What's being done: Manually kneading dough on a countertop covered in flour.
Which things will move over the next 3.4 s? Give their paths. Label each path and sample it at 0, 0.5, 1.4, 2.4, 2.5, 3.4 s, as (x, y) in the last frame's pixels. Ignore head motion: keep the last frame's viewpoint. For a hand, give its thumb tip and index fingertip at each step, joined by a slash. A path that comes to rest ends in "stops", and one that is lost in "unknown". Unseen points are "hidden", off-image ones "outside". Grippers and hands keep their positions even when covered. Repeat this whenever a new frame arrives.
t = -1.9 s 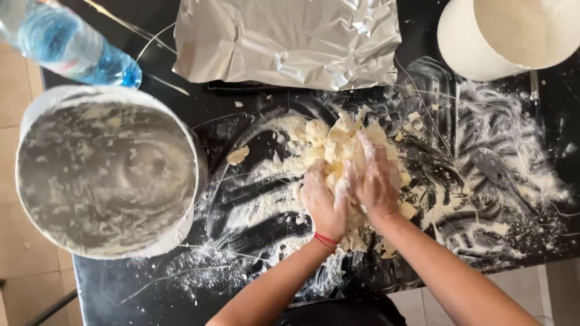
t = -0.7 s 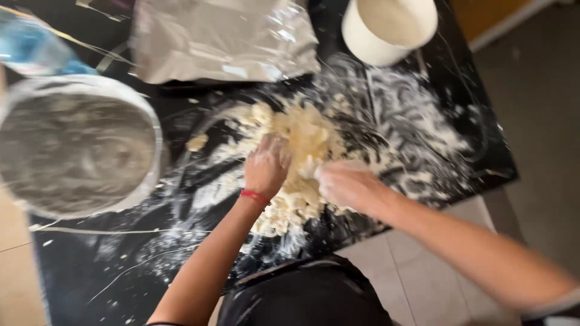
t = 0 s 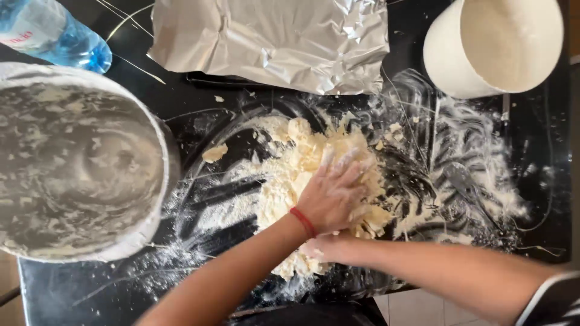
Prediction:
pale yellow crumbly dough: (313, 186) (301, 204) (338, 187) (323, 185) (313, 186) (292, 199)
left hand: (372, 207)/(366, 186) (354, 177)/(349, 172) (314, 221)/(287, 185) (356, 199)/(345, 176) (371, 198)/(365, 177) (361, 186)/(358, 174)
right hand: (307, 247)/(311, 245) (305, 260)/(305, 237) (330, 231)/(346, 246) (350, 198)/(360, 192) (348, 197)/(351, 187) (333, 253)/(332, 236)

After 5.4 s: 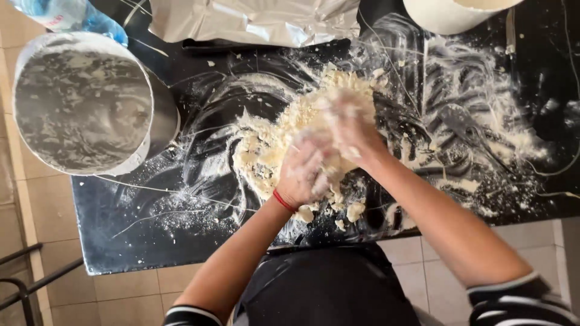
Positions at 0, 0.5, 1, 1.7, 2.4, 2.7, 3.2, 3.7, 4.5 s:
pale yellow crumbly dough: (306, 145) (310, 156) (323, 144) (310, 156) (313, 163) (305, 142) (304, 143) (308, 148) (309, 141)
left hand: (336, 171)/(341, 144) (327, 141)/(314, 154) (312, 135)/(292, 109) (313, 112)/(309, 117) (320, 147)/(322, 139) (304, 140)/(299, 124) (298, 99)/(294, 104) (290, 200)/(256, 182) (255, 169)/(252, 150)
right hand: (324, 102)/(328, 103) (326, 152)/(330, 130) (321, 102)/(326, 108) (311, 129)/(316, 107) (313, 203)/(309, 197) (317, 122)/(323, 113) (301, 94)/(308, 79) (320, 132)/(331, 123) (295, 206)/(300, 162)

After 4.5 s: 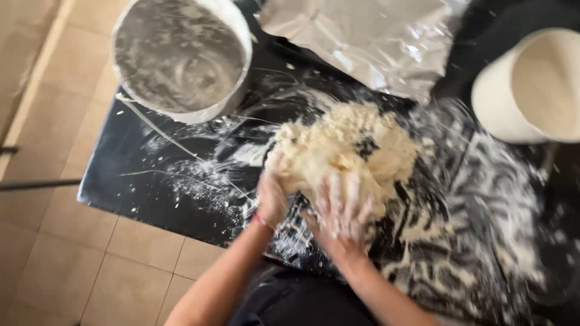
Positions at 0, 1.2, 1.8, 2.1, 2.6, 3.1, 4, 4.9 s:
pale yellow crumbly dough: (340, 163) (341, 159) (334, 136) (326, 154) (331, 160) (324, 152) (326, 142) (328, 147)
left hand: (279, 165)/(283, 149) (332, 165)/(328, 152) (324, 159)/(317, 144) (314, 142)/(317, 145) (302, 169)/(302, 165) (331, 145)/(333, 127) (316, 180)/(331, 159) (264, 121)/(272, 96)
right hand: (302, 214)/(326, 176) (326, 176)/(332, 164) (337, 141)/(338, 127) (331, 133)/(333, 135) (329, 185)/(337, 172) (347, 123)/(339, 120) (330, 161)/(328, 151) (420, 139)/(408, 135)

